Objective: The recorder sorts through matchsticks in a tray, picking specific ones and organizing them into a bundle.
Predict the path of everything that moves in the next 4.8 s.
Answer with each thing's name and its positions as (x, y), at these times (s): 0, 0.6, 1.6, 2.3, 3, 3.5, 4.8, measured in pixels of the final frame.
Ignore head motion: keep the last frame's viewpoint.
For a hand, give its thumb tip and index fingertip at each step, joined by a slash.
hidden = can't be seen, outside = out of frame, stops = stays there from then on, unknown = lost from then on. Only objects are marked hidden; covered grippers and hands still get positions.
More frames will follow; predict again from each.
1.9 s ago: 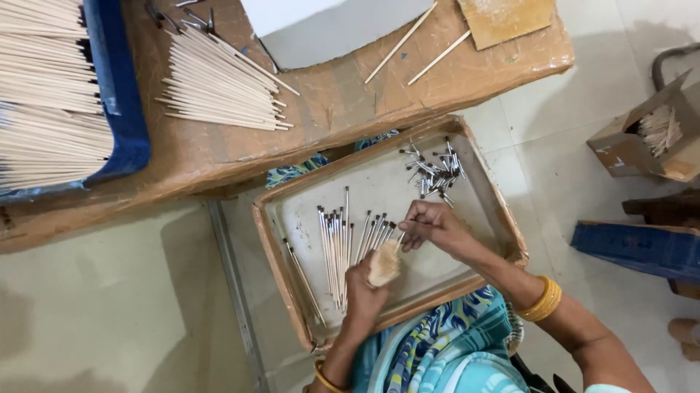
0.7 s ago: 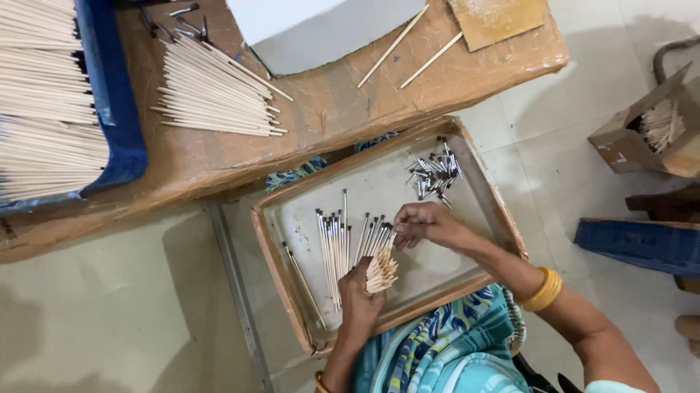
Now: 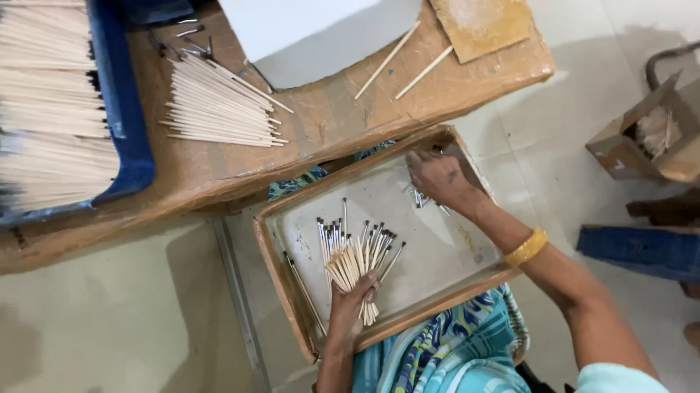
bundle of wooden sticks: (353, 277) (367, 274) (351, 280) (376, 283) (353, 274) (368, 277) (361, 276)
thin wooden brush with metal tip: hidden (395, 247) (387, 260) hidden hidden hidden hidden
left hand: (371, 272)/(370, 268) (381, 268)/(387, 262) (369, 278)/(368, 266) (378, 288)/(372, 267) (370, 273)/(371, 269) (384, 280)/(380, 267) (381, 269)/(381, 262)
right hand: (414, 171)/(413, 162) (410, 215)/(408, 219) (394, 193)/(398, 188) (393, 233)/(391, 233) (396, 215)/(393, 217) (393, 231)/(393, 236) (401, 224)/(401, 227)

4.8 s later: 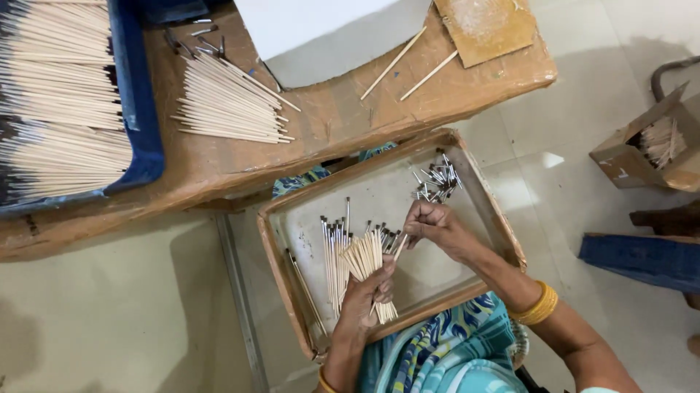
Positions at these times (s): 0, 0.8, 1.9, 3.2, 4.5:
bundle of wooden sticks: (370, 273) (357, 263) (359, 273) (358, 279) (364, 279)
left hand: (389, 267)/(390, 260) (373, 261)/(361, 258) (375, 275)/(375, 272) (371, 282)/(370, 275) (369, 285)/(368, 267)
right hand: (411, 222)/(411, 226) (411, 172)/(414, 167) (425, 167)/(423, 157) (437, 183)/(429, 174) (429, 187)/(431, 182)

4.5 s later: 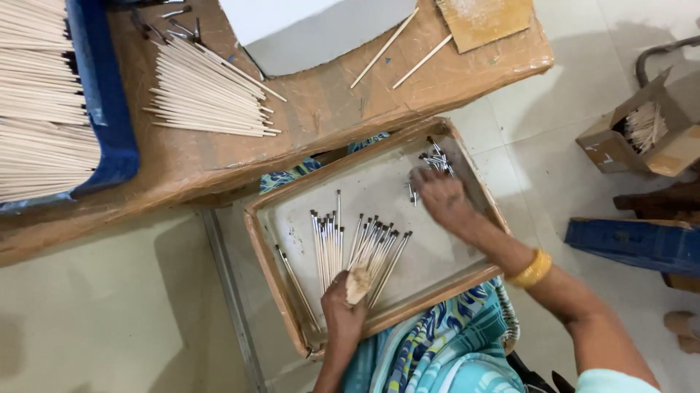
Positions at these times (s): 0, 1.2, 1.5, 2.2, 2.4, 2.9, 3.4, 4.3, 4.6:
bundle of wooden sticks: (357, 286) (369, 288) (347, 287) (364, 278) (367, 280) (374, 282) (356, 276) (349, 282) (348, 282)
left hand: (361, 291)/(360, 273) (366, 294)/(363, 270) (361, 287)/(362, 287) (386, 273)/(387, 267) (386, 275)/(388, 268) (368, 289)/(364, 271) (376, 269)/(378, 257) (362, 286)/(361, 278) (368, 272)/(370, 276)
right hand: (422, 188)/(423, 184) (403, 225)/(405, 227) (416, 194)/(413, 188) (410, 220)/(409, 226) (413, 222)/(413, 228) (398, 225)/(400, 218) (401, 215)/(401, 218) (405, 178)/(403, 166) (405, 178)/(409, 172)

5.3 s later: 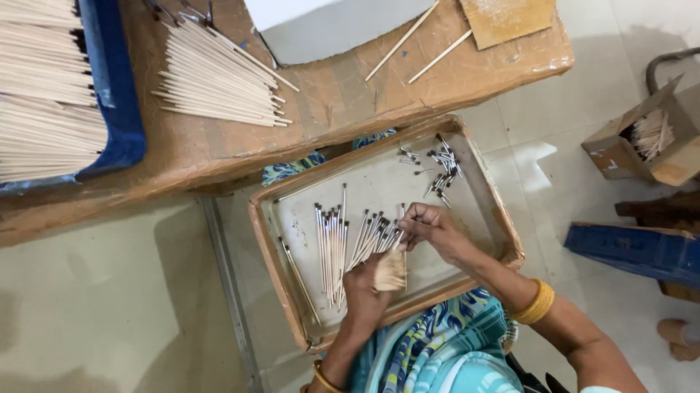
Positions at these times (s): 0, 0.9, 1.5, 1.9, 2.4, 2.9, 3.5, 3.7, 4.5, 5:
bundle of wooden sticks: (388, 272) (353, 269) (366, 269) (396, 276) (349, 269) (361, 264) (354, 274) (344, 273) (379, 266) (353, 259)
thin wooden brush with metal tip: hidden hidden (398, 247) (399, 247) (392, 264) (392, 264) (392, 264) (392, 264) hidden hidden
left hand: (391, 272)/(388, 250) (369, 265)/(373, 266) (388, 269)/(390, 264) (389, 288)/(388, 263) (353, 277)/(356, 260) (382, 261)/(386, 252) (370, 272)/(370, 270) (357, 273)/(362, 274) (395, 268)/(395, 260) (368, 258)/(343, 243)
right hand: (405, 225)/(403, 231) (417, 169)/(408, 156) (412, 218)/(409, 223) (404, 228)/(405, 236) (413, 180)/(412, 173) (412, 206)/(412, 213) (418, 160)/(412, 148) (424, 158)/(415, 148) (413, 223)/(414, 226) (406, 155)/(401, 141)

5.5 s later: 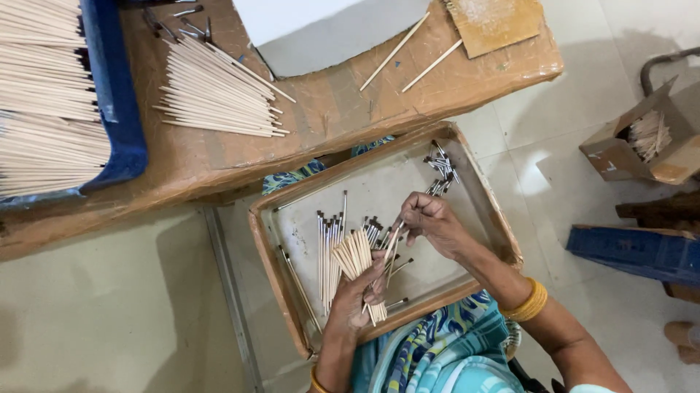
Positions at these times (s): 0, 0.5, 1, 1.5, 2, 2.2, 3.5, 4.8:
bundle of wooden sticks: (359, 271) (376, 279) (347, 281) (364, 276) (364, 277) (384, 281) (362, 280) (352, 273)
thin wooden brush with metal tip: (392, 245) (392, 265) (392, 265) hidden hidden hidden hidden hidden
left hand: (378, 265)/(385, 254) (370, 287)/(370, 263) (359, 279)/(364, 273) (382, 270)/(388, 261) (381, 274)/(388, 263) (388, 281)/(392, 265) (385, 275)/(382, 270) (373, 262)/(371, 250)
right hand: (408, 212)/(405, 217) (405, 224)/(402, 222) (422, 177)/(424, 171) (415, 221)/(411, 224) (413, 227)/(412, 232) (405, 235)/(405, 240) (407, 240)/(406, 242) (407, 199)/(398, 192)

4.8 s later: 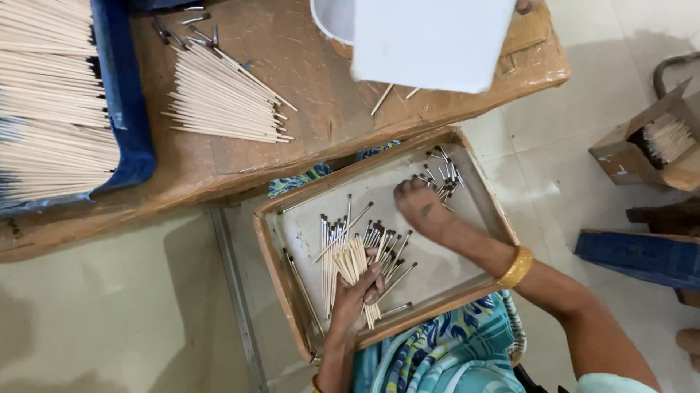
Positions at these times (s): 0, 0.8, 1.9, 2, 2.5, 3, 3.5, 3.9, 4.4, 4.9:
bundle of wooden sticks: (355, 276) (363, 279) (362, 279) (364, 279) (390, 282) (360, 282) (369, 281) (361, 287) (364, 274) (368, 276)
thin wooden brush with metal tip: hidden (391, 249) (413, 271) stops
left hand: (376, 266)/(374, 253) (379, 269)/(385, 259) (380, 273)/(385, 262) (379, 273)/(387, 260) (383, 287)/(386, 269) (380, 275)/(380, 261) (391, 274)/(392, 268) (374, 285)/(375, 276) (377, 274)/(385, 267) (387, 269)/(390, 259)
right hand: (412, 203)/(403, 195) (413, 216)/(412, 222) (412, 211)/(410, 215) (414, 218)/(412, 223) (402, 238)/(402, 241) (399, 216)/(402, 212) (409, 239)/(408, 242) (430, 192)/(426, 183) (438, 181)/(430, 173) (421, 189)/(420, 184)

